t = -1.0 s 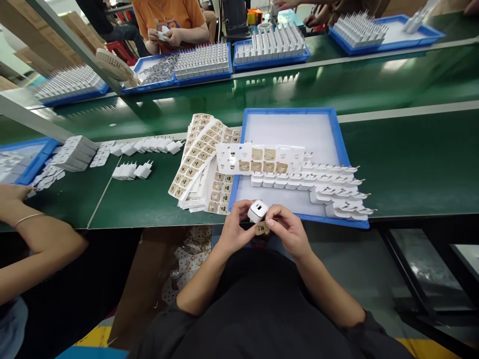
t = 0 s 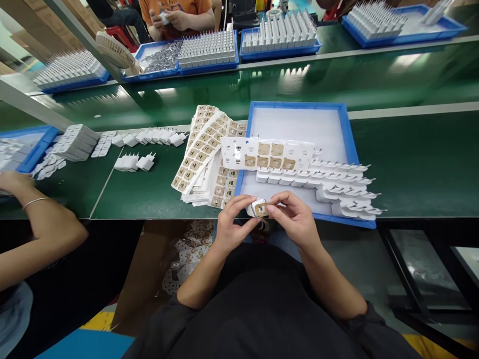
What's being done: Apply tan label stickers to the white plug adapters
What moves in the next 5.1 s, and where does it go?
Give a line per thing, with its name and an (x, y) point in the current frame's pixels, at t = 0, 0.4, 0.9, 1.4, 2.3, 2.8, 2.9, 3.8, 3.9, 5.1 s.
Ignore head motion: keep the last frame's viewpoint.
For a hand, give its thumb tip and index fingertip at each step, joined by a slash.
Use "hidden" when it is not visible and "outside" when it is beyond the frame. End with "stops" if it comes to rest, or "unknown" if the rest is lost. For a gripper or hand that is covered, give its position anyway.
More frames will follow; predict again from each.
white plug adapter: (257, 208) (256, 208) (255, 209) (253, 207) (251, 205) (252, 206) (249, 207) (156, 192) (147, 175) (156, 166)
left hand: (260, 217)/(256, 199) (260, 216)/(256, 199) (259, 216)/(256, 200) (258, 215)/(249, 201) (257, 213)/(250, 210) (257, 214)/(250, 210) (257, 215)/(248, 208) (167, 193)/(154, 184) (160, 178)/(150, 170) (278, 151)/(282, 147)
right hand: (267, 206)/(269, 206) (266, 205)/(267, 206) (262, 204)/(266, 205) (258, 203)/(263, 191) (259, 203)/(257, 203) (258, 206)/(258, 202) (256, 207)/(255, 201) (198, 248)/(192, 247) (202, 256)/(194, 256) (291, 161)/(286, 163)

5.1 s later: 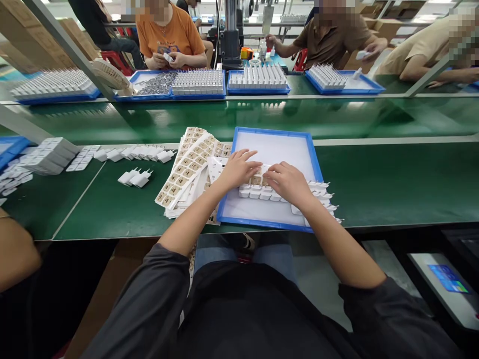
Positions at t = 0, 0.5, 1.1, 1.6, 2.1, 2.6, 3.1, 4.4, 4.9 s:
white plug adapter: hidden hidden hidden (260, 214) (244, 219) (237, 225) stops
tan label sticker: hidden hidden (337, 197) (271, 231) (245, 238) (246, 223) (244, 224) (240, 224) (236, 225)
left hand: (258, 169)/(261, 165) (255, 167)/(258, 163) (299, 214)/(309, 204) (264, 226)/(253, 203) (245, 232)/(244, 212) (242, 237)/(239, 216) (242, 237)/(239, 216) (241, 236)/(238, 215) (239, 234)/(229, 219)
right hand: (268, 178)/(264, 179) (280, 181)/(277, 183) (347, 200)/(350, 198) (282, 227)/(281, 228) (252, 229)/(252, 231) (252, 216)/(253, 214) (250, 216)/(252, 216) (242, 218)/(245, 215) (242, 219)/(236, 214)

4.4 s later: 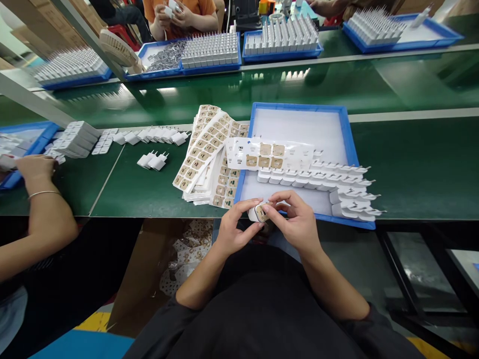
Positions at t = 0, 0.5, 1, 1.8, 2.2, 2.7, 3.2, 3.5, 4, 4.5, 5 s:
white plug adapter: (257, 213) (257, 213) (258, 211) (256, 212) (239, 200) (164, 169) (167, 162) (164, 169) stops
tan label sticker: (261, 212) (257, 213) (261, 211) (258, 213) (247, 215) hidden hidden hidden hidden hidden hidden
tan label sticker: hidden hidden hidden hidden hidden hidden hidden hidden hidden (283, 152) (390, 197)
left hand: (261, 224)/(259, 203) (260, 222)/(250, 206) (261, 220)/(255, 211) (260, 221)/(251, 209) (241, 210)/(230, 195) (168, 173)/(156, 166) (179, 154)/(174, 148) (264, 141)/(266, 130) (270, 143)/(269, 146) (266, 140)/(266, 145) (341, 227)/(353, 200)
right hand: (264, 206)/(268, 203) (265, 208)/(258, 202) (260, 210)/(260, 205) (263, 209)/(259, 203) (254, 220)/(253, 221) (204, 255)/(195, 254) (247, 220)/(237, 219) (292, 145)/(286, 135) (280, 148)/(273, 146) (287, 155)/(283, 158) (407, 196)/(410, 195)

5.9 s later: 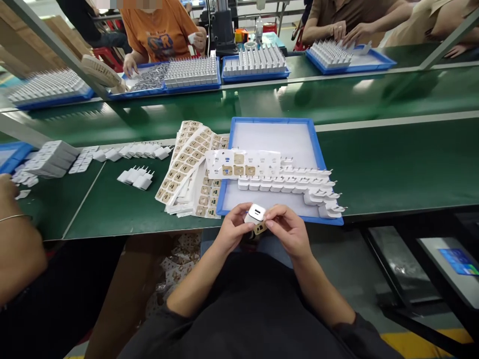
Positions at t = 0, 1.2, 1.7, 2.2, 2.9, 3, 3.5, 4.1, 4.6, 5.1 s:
white plug adapter: (255, 214) (244, 216) (243, 217) (243, 217) (242, 217) (241, 217) (240, 212) (241, 213) (241, 214) (229, 206)
tan label sticker: (260, 227) (250, 216) (250, 216) (248, 215) (246, 216) (245, 216) (241, 212) (243, 217) (244, 219) (235, 223)
left hand: (255, 224)/(252, 204) (249, 228)/(245, 207) (248, 228)/(245, 206) (248, 228)/(246, 207) (247, 227)/(245, 207) (247, 227)/(244, 207) (242, 223)/(236, 208) (248, 222)/(241, 213) (247, 224)/(239, 215) (231, 216)/(222, 199)
right hand: (267, 219)/(267, 220) (256, 209)/(257, 207) (256, 209)/(257, 207) (254, 210)/(255, 208) (252, 209)/(251, 208) (250, 209)/(249, 209) (238, 219)/(239, 204) (246, 209)/(244, 208) (248, 211)/(244, 208) (241, 226)/(239, 229)

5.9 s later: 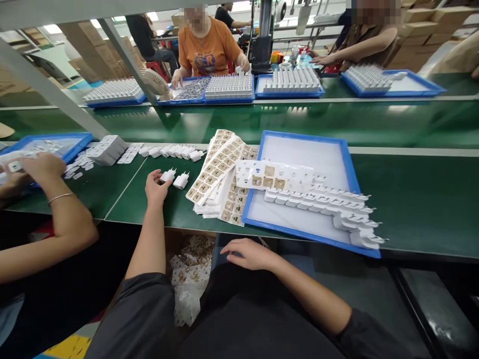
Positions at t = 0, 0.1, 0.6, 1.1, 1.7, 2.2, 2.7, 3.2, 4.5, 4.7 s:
white plug adapter: hidden hidden hidden hidden hidden (271, 209) (271, 221) (274, 224) stops
tan label sticker: hidden hidden hidden hidden (308, 201) (279, 230) (279, 234) (282, 231) (277, 225) (275, 225)
left hand: (172, 180)/(161, 170) (173, 181)/(161, 171) (260, 174)/(268, 168) (267, 176)/(273, 170) (271, 200)/(276, 190) (266, 212)/(255, 201) (278, 231)/(266, 216) (277, 233)/(280, 213) stops
right hand: (228, 259)/(219, 257) (241, 243)/(232, 241) (280, 179)/(275, 180) (280, 183)/(278, 185) (312, 205)/(310, 205) (285, 223)/(286, 224) (285, 225)/(285, 225) (288, 222)/(288, 222) (282, 221)/(285, 220) (279, 221)/(284, 219)

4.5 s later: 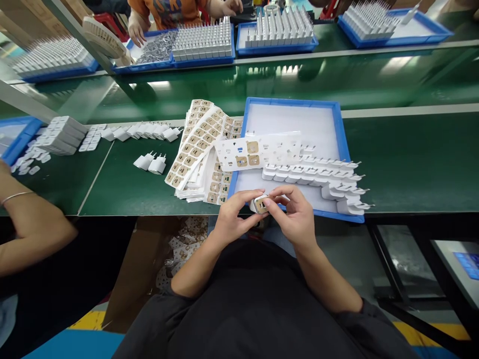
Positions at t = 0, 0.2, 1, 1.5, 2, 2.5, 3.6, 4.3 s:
white plug adapter: (258, 204) (257, 205) (253, 199) (254, 202) (256, 203) (256, 204) (120, 171) (122, 158)
tan label sticker: (261, 203) (260, 204) (253, 199) (255, 204) (257, 207) (257, 205) hidden hidden
left hand: (266, 213)/(264, 194) (266, 213)/(264, 194) (259, 210)/(250, 191) (260, 210)/(255, 195) (261, 211)/(256, 198) (262, 213)/(255, 197) (133, 171)/(115, 168) (192, 138)/(189, 132)
right hand: (266, 199)/(270, 197) (264, 199)/(269, 197) (261, 201)/(255, 190) (259, 197)/(257, 195) (262, 198)/(257, 196) (259, 197)/(256, 196) (211, 248)/(203, 246) (252, 180)/(241, 177)

